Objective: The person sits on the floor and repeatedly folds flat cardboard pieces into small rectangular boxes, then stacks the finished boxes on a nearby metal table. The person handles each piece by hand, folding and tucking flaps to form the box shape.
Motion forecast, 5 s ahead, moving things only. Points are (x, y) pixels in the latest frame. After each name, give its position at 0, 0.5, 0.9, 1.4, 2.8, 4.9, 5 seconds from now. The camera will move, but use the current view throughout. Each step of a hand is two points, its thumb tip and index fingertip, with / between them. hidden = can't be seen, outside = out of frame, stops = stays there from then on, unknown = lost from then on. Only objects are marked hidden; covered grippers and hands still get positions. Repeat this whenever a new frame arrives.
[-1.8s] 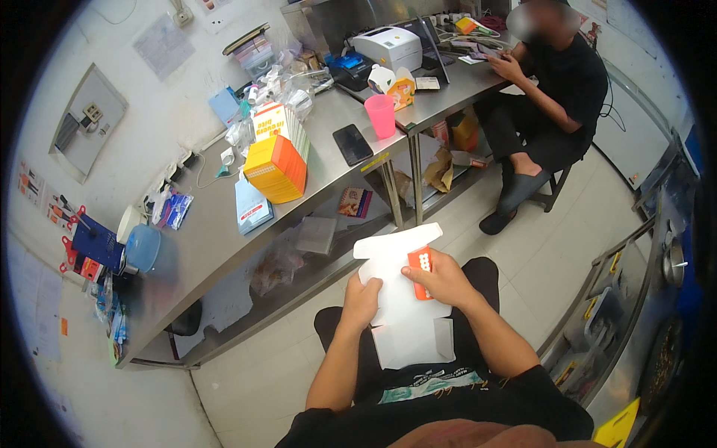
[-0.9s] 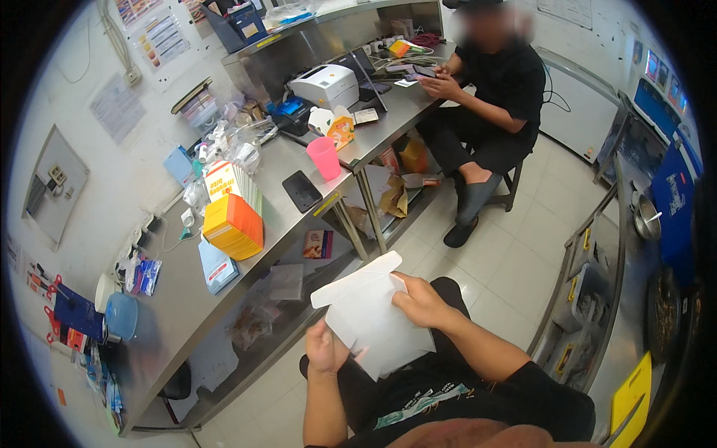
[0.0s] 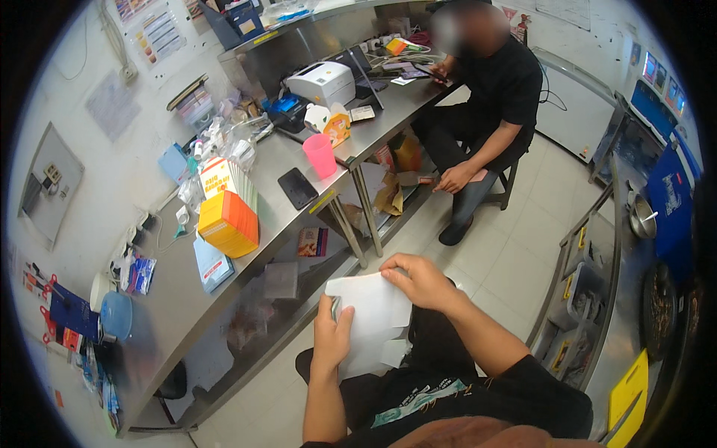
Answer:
left hand: (350, 309)/(341, 286) (345, 293)/(335, 269) (335, 299)/(327, 276) (339, 305)/(327, 282) (327, 317)/(319, 300) (309, 290)/(319, 279) (305, 284)/(314, 278)
right hand: (386, 274)/(384, 261) (377, 258)/(376, 248) (386, 264)/(373, 256) (375, 298)/(368, 278) (371, 298)/(355, 285) (378, 286)/(366, 276) (377, 285)/(365, 274)

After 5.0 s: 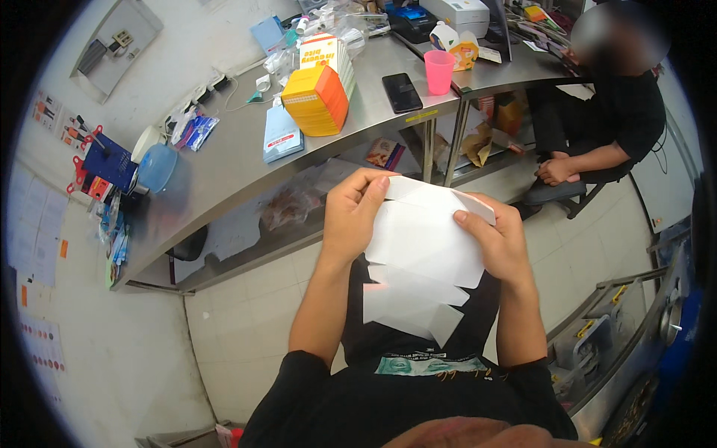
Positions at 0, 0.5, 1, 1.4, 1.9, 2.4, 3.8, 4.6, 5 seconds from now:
flat white cardboard box blanks: (422, 258) (424, 257) (427, 255) (434, 247) (433, 260) (439, 236) (397, 239) (402, 207) (410, 232)
left hand: (386, 181)/(396, 179) (394, 179)/(392, 176) (401, 184)/(396, 181) (399, 182)/(402, 174) (408, 188)/(403, 169) (405, 193)/(407, 190) (369, 199)/(371, 197) (373, 172)/(374, 172) (382, 196)/(384, 194)
right hand: (459, 215)/(450, 199) (466, 209)/(453, 192) (452, 218)/(440, 197) (468, 204)/(454, 181) (457, 212)/(444, 194) (478, 181)/(472, 179) (402, 194)/(408, 187) (417, 163)/(413, 172) (429, 189)/(427, 193)

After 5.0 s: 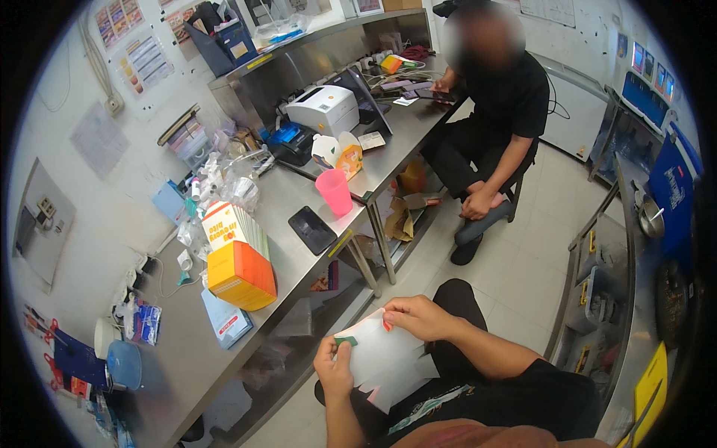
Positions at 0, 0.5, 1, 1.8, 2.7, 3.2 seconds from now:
flat white cardboard box blanks: (388, 361) (391, 361) (386, 333) (384, 360) (389, 306) (375, 311)
left hand: (346, 343)/(347, 339) (350, 347)/(346, 339) (362, 351)/(358, 343) (367, 368)/(368, 360) (299, 338)/(291, 314) (331, 349)/(329, 329)
right hand: (384, 319)/(384, 320) (391, 314)/(390, 312) (409, 278)/(406, 274) (396, 310)/(395, 304) (446, 272)/(436, 262) (430, 282)/(421, 279)

